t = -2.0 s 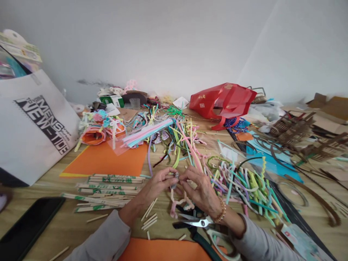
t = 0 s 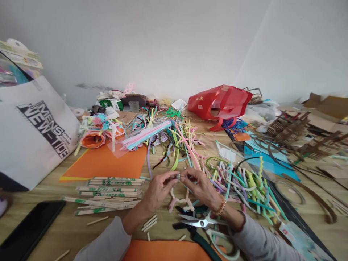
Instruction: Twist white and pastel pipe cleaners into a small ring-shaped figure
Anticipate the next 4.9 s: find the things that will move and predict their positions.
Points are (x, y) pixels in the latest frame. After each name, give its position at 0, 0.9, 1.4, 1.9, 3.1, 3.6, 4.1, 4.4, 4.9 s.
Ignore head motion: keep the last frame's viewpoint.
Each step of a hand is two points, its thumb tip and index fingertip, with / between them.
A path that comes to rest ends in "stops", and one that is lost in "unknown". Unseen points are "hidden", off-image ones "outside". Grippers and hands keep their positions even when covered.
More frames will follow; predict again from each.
left hand: (178, 180)/(181, 175) (179, 181)/(181, 185) (176, 179)/(178, 175) (177, 184)/(181, 181) (176, 181)/(179, 180) (176, 179)/(180, 179) (175, 181)/(179, 177) (176, 183)/(180, 182) (177, 178)/(178, 177)
right hand: (181, 179)/(181, 182) (179, 185)/(181, 189) (183, 169)/(184, 187) (180, 181)/(183, 186) (178, 180)/(181, 186) (181, 183)/(180, 185) (179, 176)/(182, 186) (178, 180)/(180, 185) (182, 178)/(180, 182)

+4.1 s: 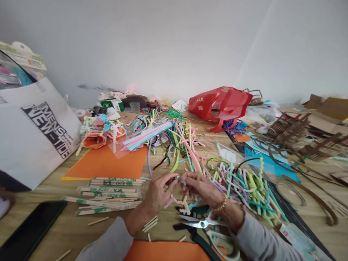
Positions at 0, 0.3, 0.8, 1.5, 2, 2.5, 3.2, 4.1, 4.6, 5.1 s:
white and pastel pipe cleaner figure: (179, 194) (180, 195) (179, 193) (176, 186) (178, 182) (180, 187) (181, 188) (180, 192) (178, 188) (176, 187)
left hand: (176, 181)/(180, 178) (177, 184)/(181, 182) (177, 178)/(179, 177) (167, 166)/(168, 168) (173, 174)/(169, 172) (176, 178)/(176, 177) (178, 182)/(182, 176) (178, 182)/(181, 180) (179, 180)/(181, 176) (176, 179)/(179, 175)
right hand: (180, 177)/(182, 187) (179, 181)/(181, 186) (182, 178)/(181, 183) (186, 173)/(180, 169) (185, 174)/(183, 173) (182, 178)/(180, 180) (181, 180)/(179, 181) (181, 181)/(182, 183) (181, 182)/(181, 184) (181, 180)/(177, 181)

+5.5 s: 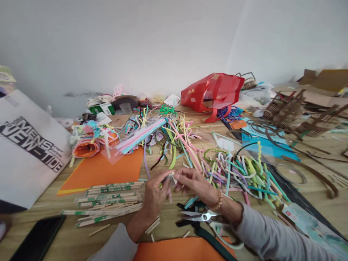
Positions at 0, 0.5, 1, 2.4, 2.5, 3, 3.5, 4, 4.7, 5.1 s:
white and pastel pipe cleaner figure: (172, 183) (175, 181) (172, 178) (173, 185) (173, 184) (171, 171) (170, 167) (175, 175) (172, 175) (167, 172)
left hand: (170, 178)/(175, 173) (172, 180)/(178, 175) (171, 183)/(179, 176) (177, 184)/(180, 182) (176, 183)/(178, 180) (176, 183)/(181, 178) (172, 186)/(181, 179) (177, 182)/(180, 177) (164, 169)/(165, 163) (159, 166)/(159, 161)
right hand: (174, 175)/(176, 184) (175, 181)/(175, 183) (176, 182)/(178, 184) (180, 181)/(178, 181) (179, 179)/(179, 176) (179, 176)/(181, 182) (180, 183)/(180, 183) (183, 179)/(183, 184) (187, 163)/(185, 156) (184, 172)/(175, 165)

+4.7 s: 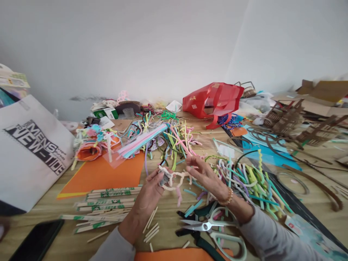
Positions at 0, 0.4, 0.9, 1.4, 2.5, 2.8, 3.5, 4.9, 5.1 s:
white and pastel pipe cleaner figure: (173, 181) (168, 178) (174, 184) (177, 187) (183, 197) (185, 198) (186, 198) (181, 192) (180, 186)
left hand: (165, 174)/(166, 169) (161, 171)/(161, 166) (170, 178)/(171, 172) (176, 185)/(179, 177) (180, 199)/(184, 187) (182, 201)/(185, 188) (183, 202)/(185, 188) (179, 193)/(182, 181) (179, 191)/(181, 179)
right hand: (188, 169)/(186, 162) (185, 178)/(176, 171) (183, 176)/(183, 184) (180, 182)/(179, 183) (184, 191)/(189, 186) (185, 192)/(190, 187) (185, 191)/(189, 186) (183, 180)/(185, 182) (185, 174)/(187, 186)

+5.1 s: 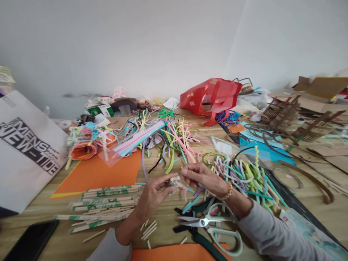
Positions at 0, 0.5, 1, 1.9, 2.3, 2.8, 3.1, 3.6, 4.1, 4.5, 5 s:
white and pastel pipe cleaner figure: (177, 183) (173, 177) (173, 178) (176, 183) (172, 177) (172, 177) (172, 176) (175, 187) (176, 191) (173, 187) (175, 184)
left hand: (176, 189)/(178, 176) (172, 188)/(180, 177) (171, 191)/(180, 178) (177, 189)/(180, 177) (172, 188)/(179, 177) (169, 193)/(178, 180) (168, 193)/(178, 180) (177, 189)/(181, 179) (177, 187)/(181, 182) (173, 183)/(177, 174) (176, 188)/(176, 171)
right hand: (182, 171)/(185, 183) (177, 181)/(182, 189) (177, 184)/(182, 186) (180, 181)/(182, 184) (177, 180)/(183, 190) (178, 185)/(180, 187) (177, 183)/(181, 187) (181, 183)/(182, 190) (180, 184)/(178, 183) (178, 187)/(178, 184) (181, 176)/(181, 180)

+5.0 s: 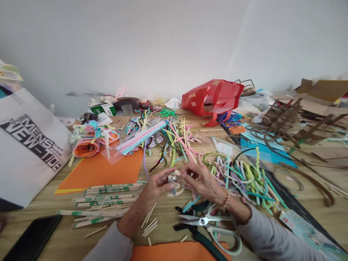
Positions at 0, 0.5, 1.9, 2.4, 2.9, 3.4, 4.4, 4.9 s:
white and pastel pipe cleaner figure: (176, 183) (176, 180) (174, 177) (174, 177) (177, 187) (174, 182) (175, 186) (178, 198)
left hand: (177, 187)/(178, 170) (177, 188)/(178, 170) (173, 184)/(178, 177) (175, 187)/(180, 179) (180, 192)/(182, 185) (175, 186)/(177, 176) (178, 190)/(181, 181) (180, 192)/(182, 187)
right hand: (182, 175)/(183, 179) (184, 179)/(183, 184) (176, 181)/(178, 186) (177, 183)/(181, 186) (180, 187)/(181, 193) (178, 178)/(181, 185) (178, 183)/(182, 187) (181, 190)/(181, 194)

